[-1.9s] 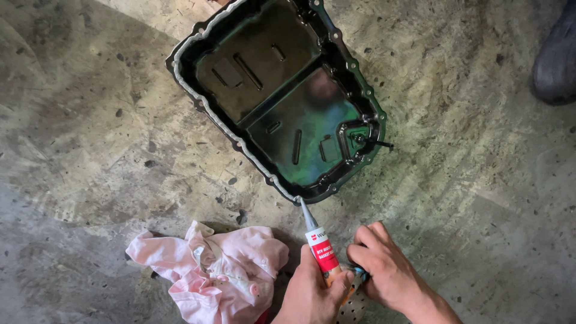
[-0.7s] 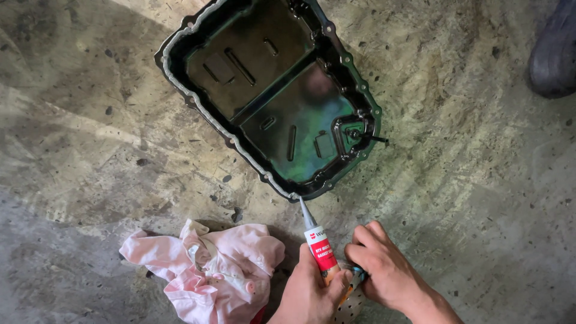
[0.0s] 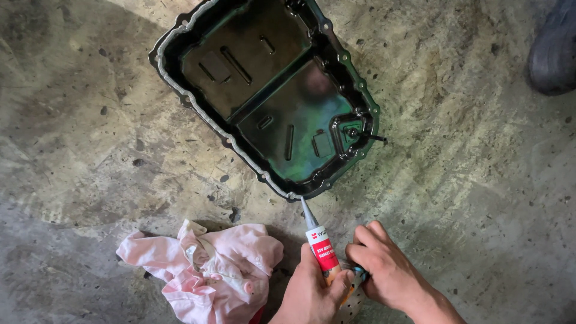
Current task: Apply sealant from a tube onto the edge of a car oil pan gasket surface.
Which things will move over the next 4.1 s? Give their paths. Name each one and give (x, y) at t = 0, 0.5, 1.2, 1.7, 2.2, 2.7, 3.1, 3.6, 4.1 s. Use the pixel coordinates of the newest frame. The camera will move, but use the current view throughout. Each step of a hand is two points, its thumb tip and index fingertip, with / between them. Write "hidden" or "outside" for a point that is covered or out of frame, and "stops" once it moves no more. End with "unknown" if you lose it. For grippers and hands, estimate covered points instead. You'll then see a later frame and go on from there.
red and white sealant tube: (322, 248) (324, 248) (325, 247) (327, 245) (329, 244) (330, 242) (332, 242) stops
teal-handled pliers: (356, 278) (358, 277) (359, 275) (360, 274) (362, 273) (364, 272) (366, 271) (368, 270) (370, 269)
left hand: (348, 276)/(326, 258) (349, 275)/(329, 256) (350, 274)/(331, 255) (353, 273)/(335, 252) (354, 272)/(337, 252) (357, 271)/(339, 252) (357, 270)/(339, 252) (359, 268)/(341, 249) (360, 266)/(343, 248)
right hand: (366, 276)/(356, 260) (360, 273)/(358, 263) (364, 271)/(359, 262) (364, 270)/(361, 262) (366, 269)/(363, 261) (368, 269)/(364, 259) (370, 266)/(364, 258) (372, 266)/(363, 255) (376, 266)/(365, 254)

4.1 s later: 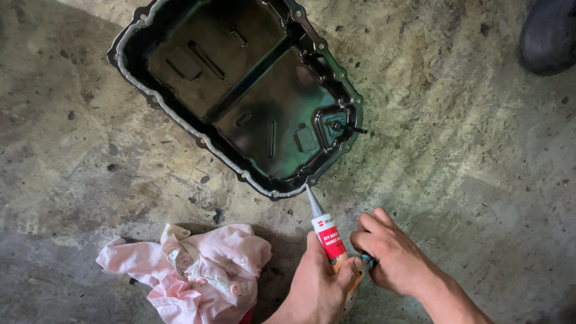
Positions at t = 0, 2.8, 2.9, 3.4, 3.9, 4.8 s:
black metal oil pan: (239, 86) (179, 54) (168, 46) outside stops
red and white sealant tube: (328, 237) hidden hidden hidden hidden (259, 231)
teal-handled pliers: (366, 265) hidden hidden hidden (314, 253) (294, 259)
right hand: (372, 261)/(360, 250) (319, 125)/(327, 128) (310, 135)/(316, 141) (321, 163)/(321, 162) (308, 245)/(302, 227) (299, 248)/(290, 226)

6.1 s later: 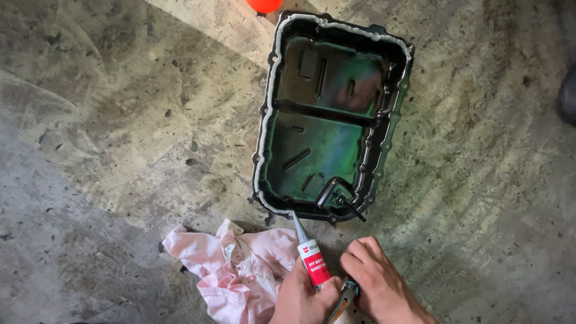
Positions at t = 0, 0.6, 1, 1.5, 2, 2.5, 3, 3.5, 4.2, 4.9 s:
red and white sealant tube: (314, 263) (315, 263) (315, 264) (318, 264) (320, 265) (321, 266) (323, 266) (324, 266) stops
teal-handled pliers: (347, 295) (347, 295) (348, 296) (351, 297) (353, 298) (353, 299) (355, 299) (357, 301) stops
left hand: (338, 282)/(323, 263) (339, 283)/(326, 266) (341, 284)/(328, 268) (344, 284)/(332, 265) (346, 285)/(336, 265) (345, 286)/(335, 266) (347, 286)/(337, 266) (348, 286)/(337, 267) stops
right hand: (357, 282)/(348, 267) (359, 285)/(348, 268) (362, 287)/(350, 270) (365, 291)/(351, 270) (367, 290)/(353, 273) (366, 292)/(352, 272) (367, 291)/(354, 274) (370, 294)/(357, 276) (371, 294)/(356, 276) (373, 297)/(354, 273)

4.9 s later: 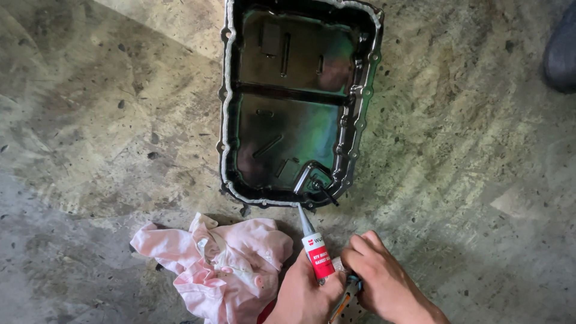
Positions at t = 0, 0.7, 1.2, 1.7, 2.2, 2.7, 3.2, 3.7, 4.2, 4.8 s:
red and white sealant tube: (319, 256) (320, 255) (323, 255) (325, 253) (326, 254) (328, 255) (330, 255) (333, 254) (335, 254) (340, 253)
teal-handled pliers: (351, 288) (352, 287) (354, 287) (357, 286) (358, 286) (360, 288) (362, 289) (364, 286) (366, 286) (370, 286)
left hand: (342, 275)/(331, 259) (344, 274)/(334, 255) (347, 274)/(337, 256) (347, 274)/(337, 261) (349, 275)/(340, 261) (352, 277)/(341, 258) (353, 278)/(343, 260) (355, 276)/(347, 259) (358, 275)/(348, 259) (363, 276)/(352, 259)
right hand: (365, 284)/(344, 262) (365, 279)/(346, 260) (367, 284)/(349, 260) (368, 280)/(352, 261) (367, 278)/(354, 263) (368, 280)/(354, 266) (370, 282)/(356, 265) (370, 278)/(358, 264) (374, 280)/(360, 263) (379, 280)/(363, 263)

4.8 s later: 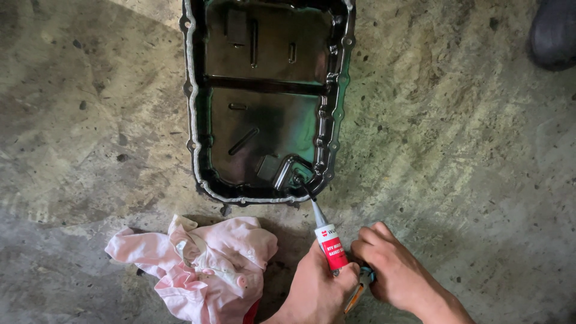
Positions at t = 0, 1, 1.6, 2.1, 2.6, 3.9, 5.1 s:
black metal oil pan: (266, 88) (229, 99) (245, 74) stops
red and white sealant tube: (332, 248) hidden hidden (287, 255) (279, 252) (278, 251) (283, 251)
teal-handled pliers: (364, 278) hidden hidden (329, 272) (319, 275) (315, 275) (320, 276)
right hand: (372, 272)/(356, 256) (311, 72)/(325, 81) (355, 159)/(343, 158) (326, 262)/(315, 237) (321, 266)/(310, 242) (319, 270)/(308, 244) (329, 267)/(314, 244)

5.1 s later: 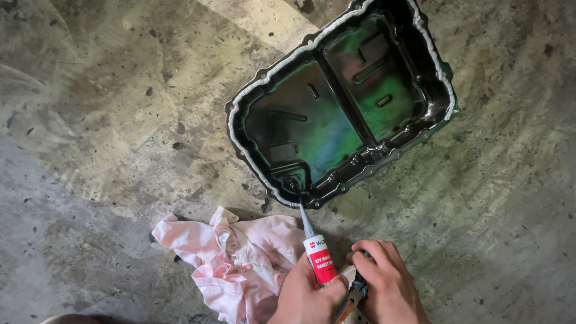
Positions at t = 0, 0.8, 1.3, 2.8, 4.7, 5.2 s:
black metal oil pan: (342, 103) (342, 103) (342, 103) (342, 103) (334, 117) (336, 117)
red and white sealant tube: (320, 259) (325, 260) (328, 259) (333, 258) hidden hidden
teal-handled pliers: (357, 289) (362, 290) (365, 290) (370, 289) hidden hidden
left hand: (343, 281)/(335, 267) (350, 282)/(343, 260) (352, 281)/(344, 263) (360, 278)/(351, 263) unknown
right hand: (366, 281)/(353, 257) (369, 283)/(357, 259) (371, 285)/(358, 256) (380, 284)/(361, 254) (472, 108)/(449, 110) (440, 153)/(430, 153)

